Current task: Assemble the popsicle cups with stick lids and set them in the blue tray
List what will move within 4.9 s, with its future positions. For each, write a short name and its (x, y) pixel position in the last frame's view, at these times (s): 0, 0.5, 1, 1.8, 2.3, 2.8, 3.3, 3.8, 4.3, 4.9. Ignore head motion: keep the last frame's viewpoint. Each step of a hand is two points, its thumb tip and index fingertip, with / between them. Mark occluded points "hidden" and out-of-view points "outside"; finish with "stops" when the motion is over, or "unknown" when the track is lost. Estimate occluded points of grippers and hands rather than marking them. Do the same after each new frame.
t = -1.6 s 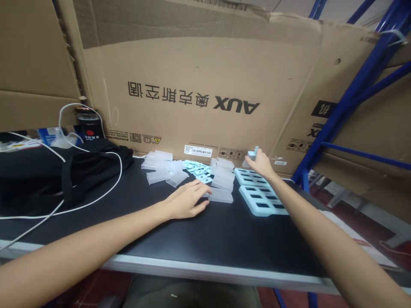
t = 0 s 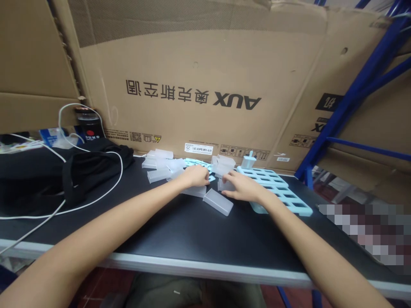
translucent popsicle cup: (225, 184) (223, 181) (224, 177) (227, 175) (227, 177) (228, 174) (234, 175) (233, 178) (231, 182) (229, 182)
light blue popsicle lid: (211, 178) (215, 175) (218, 170) (220, 168) (219, 172) (221, 171) (228, 171) (226, 175) (224, 177) (229, 171)
left hand: (208, 182)/(205, 182) (212, 178)/(213, 174) (220, 173)/(222, 168) (221, 171)/(221, 166) (220, 176)/(218, 172) (215, 165)/(214, 164) (205, 172)/(203, 168) (197, 160)/(194, 160) (203, 166)/(204, 164) (226, 159)/(223, 157)
right hand: (223, 191)/(223, 183) (219, 187)/(221, 175) (220, 181)/(222, 170) (224, 179)/(225, 165) (222, 183)/(222, 165) (219, 176)/(221, 163) (225, 177)/(230, 166) (222, 179)/(228, 169) (220, 181)/(225, 171) (220, 178)/(227, 167)

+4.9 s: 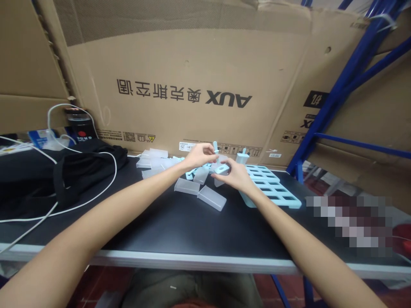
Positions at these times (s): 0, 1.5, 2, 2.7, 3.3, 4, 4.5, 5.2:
translucent popsicle cup: (220, 178) (252, 163) hidden hidden (250, 161) stops
light blue popsicle lid: (222, 169) (253, 157) stops
light blue popsicle stick: (216, 148) (257, 153) stops
translucent popsicle cup: hidden (219, 172) (219, 172) (219, 172) (219, 172) (217, 171) (213, 168) (211, 178)
translucent popsicle cup: (211, 198) (215, 200) (213, 198) (207, 185) stops
translucent popsicle cup: hidden (219, 159) (219, 159) (216, 158) (198, 151) (191, 160) stops
translucent popsicle cup: (159, 154) (159, 154) (159, 154) (161, 155) (174, 159) (171, 157) stops
left hand: (219, 156)/(215, 155) (215, 204)/(217, 195) (213, 203)/(216, 192) (165, 170)/(161, 156) (167, 163)/(171, 158) (196, 198)/(202, 189) (188, 166)/(189, 165) (188, 168)/(189, 167)
right hand: (213, 175)/(220, 164) (250, 157)/(258, 153) (246, 155)/(250, 146) (218, 165)/(221, 159) (197, 158)/(204, 151) (222, 178)/(219, 169) (214, 176)/(215, 167) (213, 189)/(212, 176)

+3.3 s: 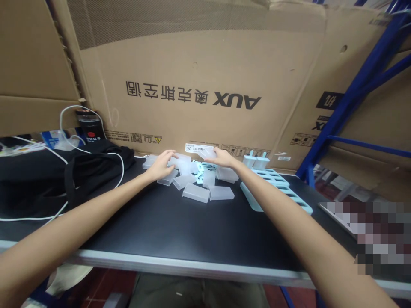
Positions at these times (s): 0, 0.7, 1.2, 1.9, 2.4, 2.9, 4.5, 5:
translucent popsicle cup: (227, 175) (224, 173) (221, 171) (220, 181) (220, 171) (220, 168) (151, 150) (158, 153)
light blue popsicle lid: hidden hidden hidden hidden (207, 167) (209, 165) (147, 142) (152, 146)
translucent popsicle cup: (207, 153) (203, 163) (203, 163) (203, 163) hidden hidden hidden hidden
left hand: (174, 165)/(178, 159) (204, 201)/(210, 192) (195, 167)/(196, 167) (195, 170)/(196, 168) (209, 171)/(211, 169) (211, 166)/(216, 163) (151, 148)/(144, 146) (155, 149)/(151, 150)
right hand: (204, 159)/(211, 153) (229, 181)/(226, 171) (222, 179)/(223, 170) (221, 192)/(219, 179) (219, 177)/(219, 164) (218, 176)/(218, 162) (202, 160)/(202, 162) (211, 157)/(209, 160)

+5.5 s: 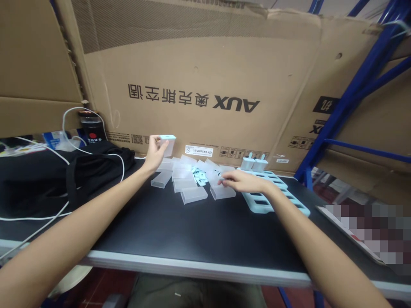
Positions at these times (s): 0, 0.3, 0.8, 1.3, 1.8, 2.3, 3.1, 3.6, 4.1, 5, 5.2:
translucent popsicle cup: (167, 147) (208, 170) (210, 175) (213, 170) (276, 164) (270, 167) (268, 166) stops
light blue popsicle lid: (168, 137) (211, 161) (214, 167) (215, 161) (279, 157) (271, 162) (269, 161) stops
light blue popsicle stick: (220, 177) (230, 153) (223, 160) (220, 154) (283, 152) (275, 157) (271, 156) stops
translucent popsicle cup: hidden hidden hidden hidden (229, 178) (229, 178) (229, 178) (229, 178) (224, 176) (227, 170) (227, 169)
left hand: (168, 141)/(162, 139) (208, 167)/(205, 160) (213, 176)/(211, 166) (215, 180)/(212, 164) (226, 210)/(232, 206) (226, 216)/(230, 215) (237, 216)/(243, 208) (226, 204)/(227, 197) (224, 208)/(228, 197) stops
right hand: (223, 182)/(221, 187) (231, 154)/(224, 155) (222, 159)/(220, 160) (207, 168)/(211, 157) (271, 160)/(282, 155) (265, 168)/(275, 159) (252, 167)/(256, 165) (246, 177)/(249, 178) (223, 177)/(222, 170) unknown

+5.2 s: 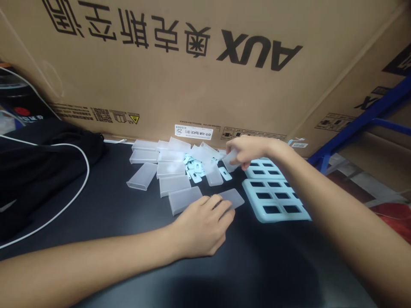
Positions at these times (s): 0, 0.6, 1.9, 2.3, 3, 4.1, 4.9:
translucent popsicle cup: (231, 160) (225, 166) (246, 159) (241, 173) (210, 139) (172, 139) (209, 174)
light blue popsicle lid: (225, 173) (225, 173) (232, 169) (220, 177) (187, 126) (171, 120) (211, 163)
light blue popsicle stick: hidden hidden hidden hidden hidden (191, 166) (232, 157)
left hand: (226, 229)/(233, 212) (226, 230)/(231, 213) (230, 196)/(226, 180) (229, 183)/(229, 172) (194, 127)/(196, 119) (177, 131)/(166, 114) (210, 170)/(204, 154)
right hand: (233, 166)/(226, 157) (231, 176)/(223, 167) (238, 169)/(246, 156) (225, 181)/(239, 166) (235, 125)/(219, 121) (195, 170)/(194, 162) (217, 157)/(218, 153)

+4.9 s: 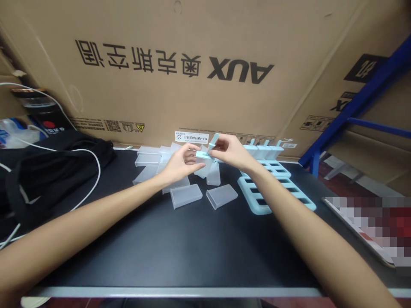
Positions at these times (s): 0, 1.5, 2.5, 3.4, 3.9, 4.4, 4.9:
translucent popsicle cup: (203, 166) (279, 157) stops
light blue popsicle lid: (204, 155) (283, 150) (281, 154) stops
light blue popsicle stick: (213, 142) (287, 146) stops
light blue popsicle lid: hidden hidden (196, 178) (196, 178) (196, 178) (194, 175) (197, 169)
translucent popsicle cup: (222, 196) (222, 196) (222, 196) (230, 202) (231, 201) (230, 201) (225, 205)
left hand: (205, 165)/(200, 153) (206, 174)/(205, 170) (230, 229)/(225, 219) (228, 225)/(231, 214) (229, 226)/(236, 211) (228, 227)/(234, 212) (219, 191)/(219, 190)
right hand: (210, 153)/(211, 150) (286, 154)/(281, 151) (248, 168)/(247, 166) (220, 168)/(222, 159) (217, 165)/(214, 161) (200, 182)/(194, 171) (208, 175)/(201, 168)

